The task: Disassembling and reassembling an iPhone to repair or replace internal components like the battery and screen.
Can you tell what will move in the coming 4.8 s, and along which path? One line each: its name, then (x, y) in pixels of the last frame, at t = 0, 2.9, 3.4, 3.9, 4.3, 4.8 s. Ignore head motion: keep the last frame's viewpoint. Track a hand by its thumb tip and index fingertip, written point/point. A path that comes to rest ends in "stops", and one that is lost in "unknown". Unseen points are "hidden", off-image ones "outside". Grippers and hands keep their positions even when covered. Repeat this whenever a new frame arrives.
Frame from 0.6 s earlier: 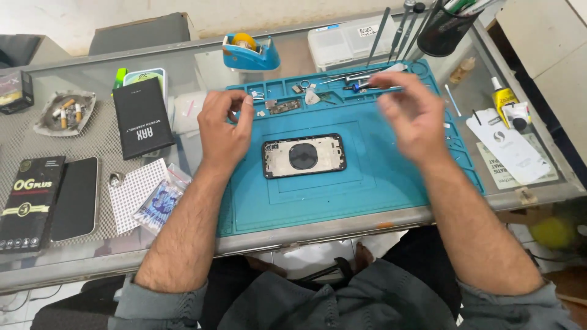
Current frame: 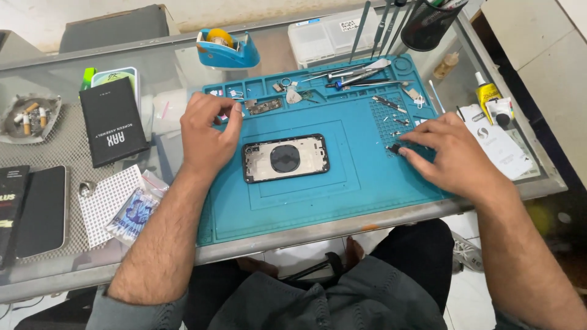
empty iPhone back housing: (285, 159) (285, 159) (285, 159) (285, 159) (289, 160) (227, 158)
silver-edged iPhone with loose screen: (41, 211) (41, 211) (41, 211) (37, 209) (23, 225) (30, 219)
left hand: (236, 104)/(238, 113) (90, 172)/(80, 167) (67, 206)/(19, 214) (78, 208)/(47, 237) (87, 212)/(38, 250) (83, 212)/(49, 239)

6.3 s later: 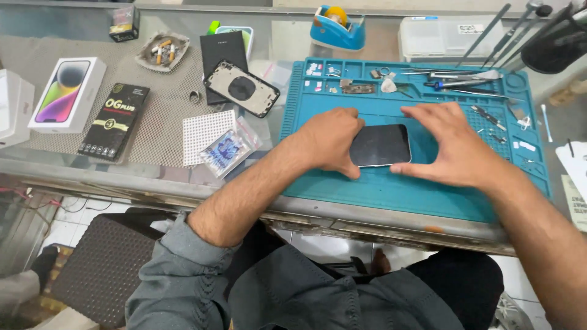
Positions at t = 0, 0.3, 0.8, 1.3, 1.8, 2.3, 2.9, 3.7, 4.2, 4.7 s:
left hand: (355, 178)/(348, 143) (357, 177)/(355, 142) (358, 175)/(368, 129) (358, 172)/(368, 134) (366, 146)/(364, 133) (369, 126)/(364, 135) (369, 125)/(364, 135) (368, 127)/(364, 134) (362, 154)/(364, 125) (359, 169)/(364, 126)
right hand: (396, 174)/(401, 111) (396, 176)/(397, 122) (400, 176)/(396, 131) (399, 174)/(396, 130) (407, 151)/(405, 130) (413, 135)/(407, 127) (415, 134)/(407, 126) (419, 134)/(419, 116) unknown

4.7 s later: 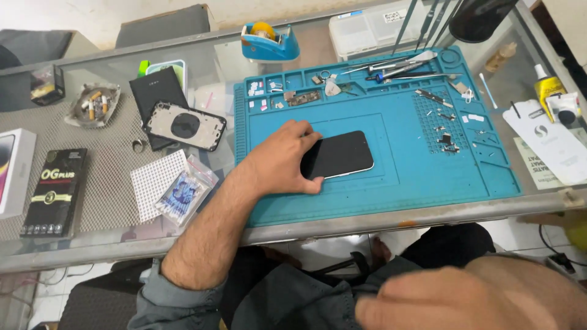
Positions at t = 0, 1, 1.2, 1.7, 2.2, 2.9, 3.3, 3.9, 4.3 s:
left hand: (321, 183)/(318, 136) (346, 182)/(328, 138) (346, 183)/(329, 139) (344, 183)/(330, 137) (343, 180)/(332, 137) (350, 179)/(336, 132) (435, 170)/(421, 115) outside outside
right hand: (367, 306)/(370, 295) (392, 166)/(399, 154) (392, 166)/(399, 154) (392, 164)/(397, 154) (392, 162)/(397, 153) (402, 159)/(410, 147) outside unknown

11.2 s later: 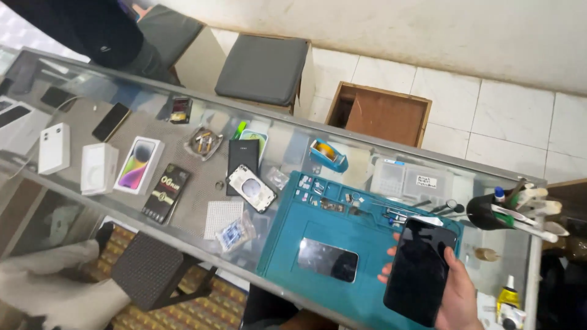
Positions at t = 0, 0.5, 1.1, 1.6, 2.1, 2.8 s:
silver-edged iPhone with loose screen: (327, 260) (327, 260) (327, 260) (327, 260) (327, 258) (194, 213)
large black smartphone: (420, 270) (404, 264) (386, 297) (374, 309) stops
right hand: (449, 246)/(400, 237) (422, 248)/(386, 240) (408, 290)/(377, 270) (398, 306)/(371, 276) (396, 312)/(371, 281) (389, 312)/(371, 278)

